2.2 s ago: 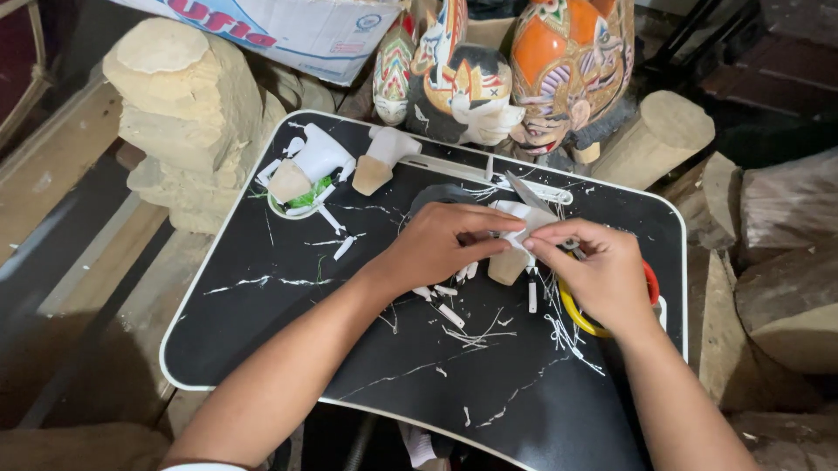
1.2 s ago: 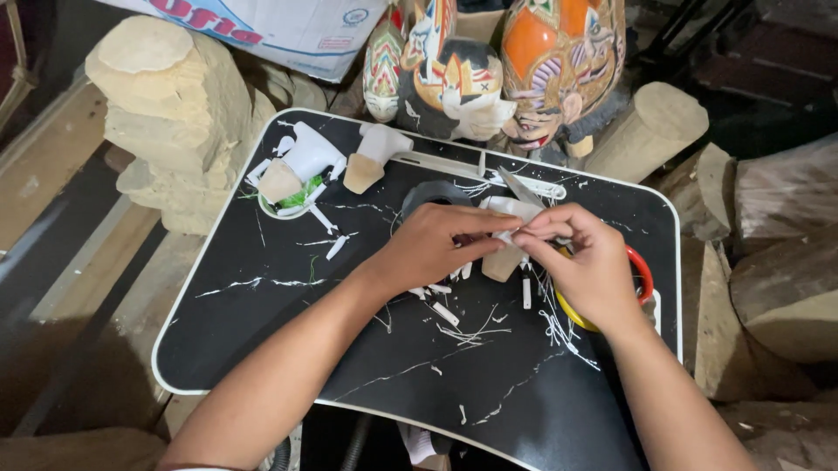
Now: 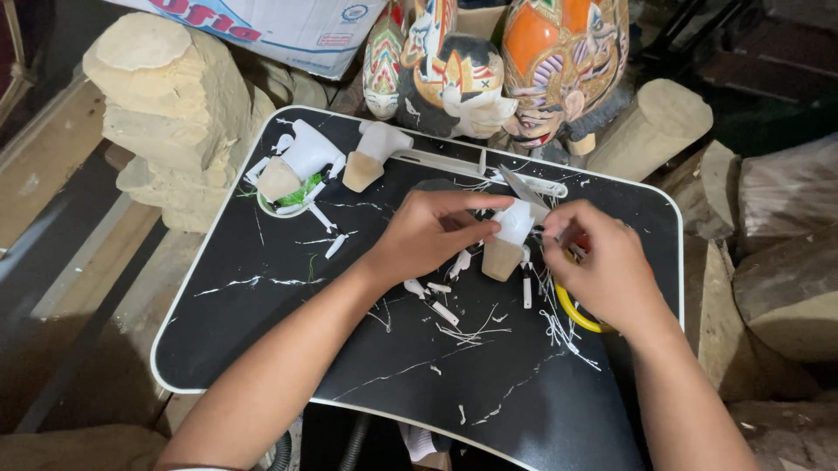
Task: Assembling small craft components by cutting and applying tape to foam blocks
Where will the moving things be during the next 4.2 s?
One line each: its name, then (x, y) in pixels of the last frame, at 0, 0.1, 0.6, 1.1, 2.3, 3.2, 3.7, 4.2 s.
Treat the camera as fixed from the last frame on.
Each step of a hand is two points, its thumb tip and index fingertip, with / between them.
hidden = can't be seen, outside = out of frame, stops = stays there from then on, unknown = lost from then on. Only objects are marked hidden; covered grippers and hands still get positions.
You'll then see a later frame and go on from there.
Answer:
short piece of white string: (540, 232) (548, 224) (541, 218) (541, 216) (521, 225) (541, 218) (538, 220) (532, 222)
right hand: (545, 246)/(543, 228) (555, 237)/(554, 214) (552, 224)/(544, 213) (552, 225)/(547, 210) (529, 233)/(527, 229) (552, 219)/(553, 216) (549, 221)/(547, 218) (542, 223)/(541, 220)

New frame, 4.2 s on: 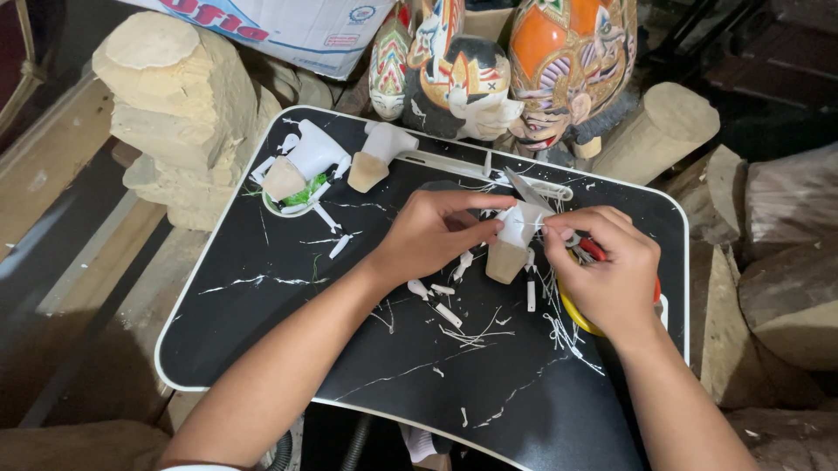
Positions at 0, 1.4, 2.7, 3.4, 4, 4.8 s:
grey spool of white string: (439, 186) (439, 186) (439, 186) (439, 186) (453, 200) (467, 214)
white puppet torso with tan base: (513, 242) (513, 242) (513, 242) (511, 238) (513, 210) (527, 254)
small white jointed puppet arm: (474, 249) (473, 259) (473, 250) (479, 215) (477, 220) (438, 167)
short piece of white string: (537, 225) (519, 244) (585, 212) hidden hidden hidden
left hand: (506, 226)/(518, 194) (504, 249)/(518, 219) (499, 228)/(513, 203) (494, 211)/(502, 176) (491, 210)/(500, 177) (442, 161)/(440, 126)
right hand: (547, 226)/(547, 223) (513, 265)/(508, 227) (606, 203)/(604, 208) (518, 251)/(515, 231) (466, 253)/(480, 247) (493, 251)/(497, 220)

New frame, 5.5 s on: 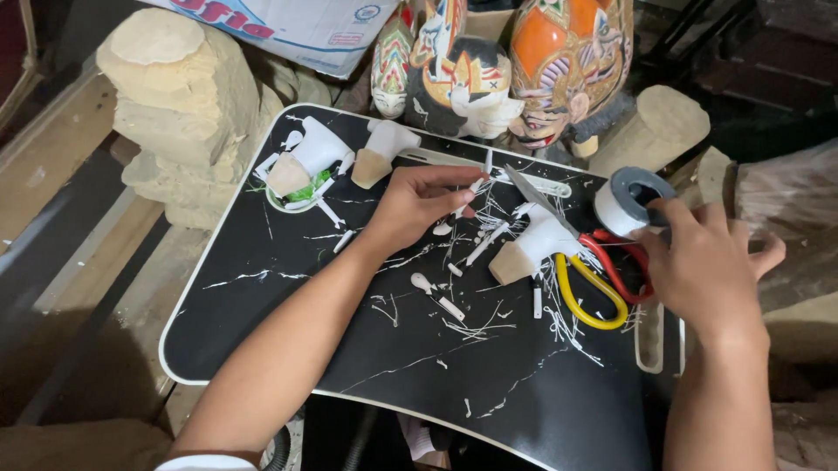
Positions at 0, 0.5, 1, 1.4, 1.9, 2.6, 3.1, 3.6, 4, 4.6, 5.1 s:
small white jointed puppet arm: (465, 199) (465, 199) (467, 199) (468, 201) (468, 200) (470, 201) (472, 207) (479, 213) stops
short piece of white string: hidden hidden hidden hidden hidden (574, 231) (581, 220) (589, 214) (588, 226) hidden hidden
left hand: (470, 195)/(480, 175) (470, 198)/(480, 177) (470, 197)/(481, 178) (472, 198)/(484, 179) (472, 198)/(484, 180) (470, 200)/(484, 183) (475, 207)/(488, 187) (481, 214)/(494, 197) (486, 219)/(499, 200) (485, 215)/(501, 189) (488, 218)/(502, 194)
right hand: (637, 231)/(656, 207) (642, 235)/(655, 217) (639, 229)/(656, 190) (555, 241)/(554, 230) (573, 231)/(565, 231) (573, 266)/(572, 226) (594, 227)/(585, 221) (595, 213)/(588, 209) (582, 235)/(574, 223) (540, 281)/(532, 275) (506, 313)/(506, 304)

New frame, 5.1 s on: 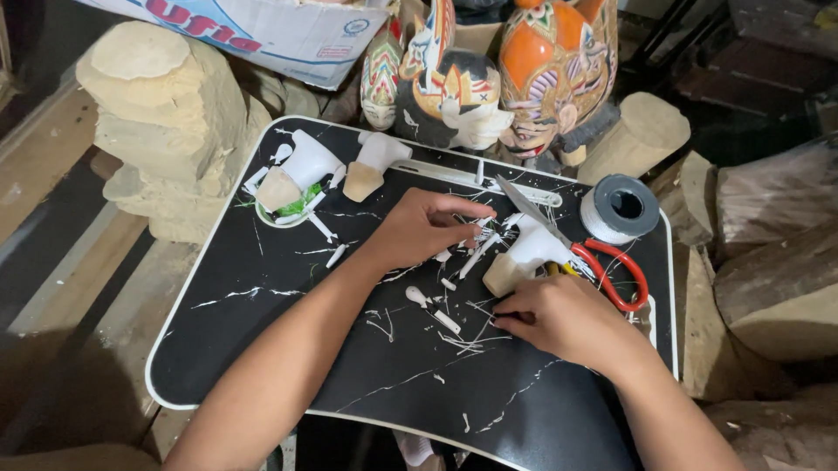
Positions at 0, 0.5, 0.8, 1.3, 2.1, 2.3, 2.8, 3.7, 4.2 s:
length of white string: (484, 327) (494, 301) (530, 281) (554, 247) (618, 198) (574, 223) (577, 239) (520, 235) (513, 237)
right hand: (501, 326)/(500, 317) (516, 318)/(517, 304) (544, 278)/(544, 272) (553, 256)/(559, 235) (602, 220)/(611, 191) (574, 225)/(572, 213) (589, 237)/(573, 213) (534, 239)/(530, 236) (527, 238)/(522, 237)

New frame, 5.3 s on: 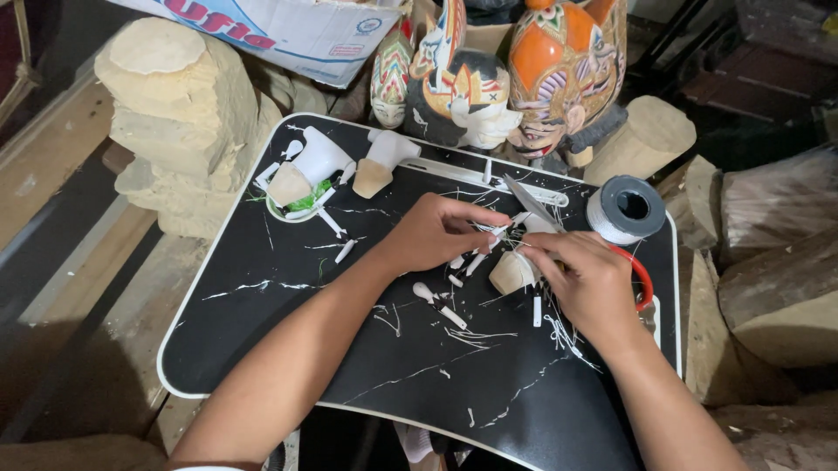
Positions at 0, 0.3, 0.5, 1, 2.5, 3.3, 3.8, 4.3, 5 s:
length of white string: (516, 241) (517, 242) (519, 240) (522, 240) (533, 235) (531, 229) (543, 230) (568, 221) (572, 233)
left hand: (493, 243)/(509, 217) (493, 244)/(508, 218) (502, 246)/(518, 218) (503, 247)/(514, 217) (502, 235)/(511, 202) (499, 224)/(505, 194) (492, 221)/(501, 200) (503, 224)/(512, 198) (498, 218)/(512, 196)
right hand: (523, 248)/(521, 243) (524, 248)/(523, 241) (529, 244)/(524, 238) (524, 258)/(529, 222) (523, 260)/(543, 215) (547, 250)/(538, 233) (573, 249)/(567, 246) (624, 237)/(620, 228) (631, 255)/(629, 248)

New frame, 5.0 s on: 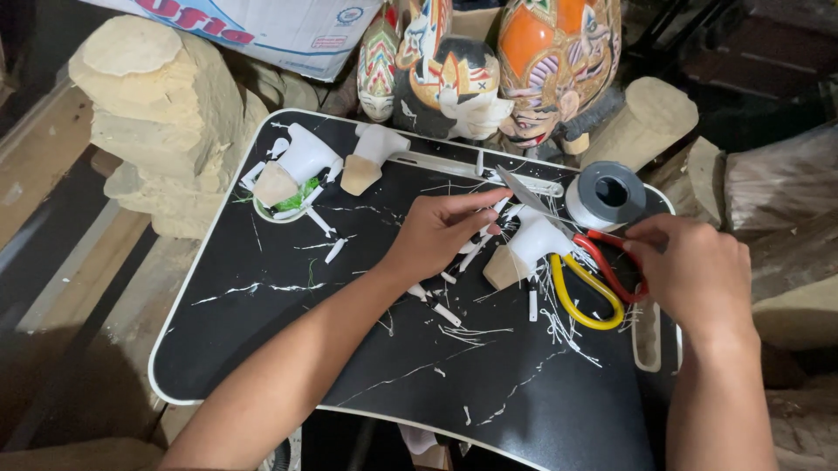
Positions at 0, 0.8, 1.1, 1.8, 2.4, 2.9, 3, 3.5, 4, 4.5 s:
small white jointed puppet arm: (491, 220) (492, 232) (489, 234) (482, 226) (482, 228) (487, 230) (487, 233) (488, 237) (489, 231) (499, 228)
length of white string: (570, 225) (563, 229) (554, 232) (567, 227) (570, 229) (578, 231) (574, 227) (520, 215) (523, 224) (543, 220)
left hand: (493, 213)/(506, 189) (490, 235)/(505, 211) (487, 237)/(503, 215) (481, 226)/(499, 200) (483, 227)/(501, 202) (484, 235)/(500, 204) (486, 236)/(501, 207) (490, 238)/(503, 210) (492, 234)/(503, 206) (501, 229)/(511, 201)
right hand: (632, 246)/(630, 238) (621, 236)/(610, 231) (590, 243)/(577, 220) (621, 232)/(614, 229) (631, 248)/(620, 228) (627, 240)/(631, 231) (630, 243)/(625, 232) (513, 257)/(526, 214) (530, 245)/(529, 225) (562, 231)/(548, 216)

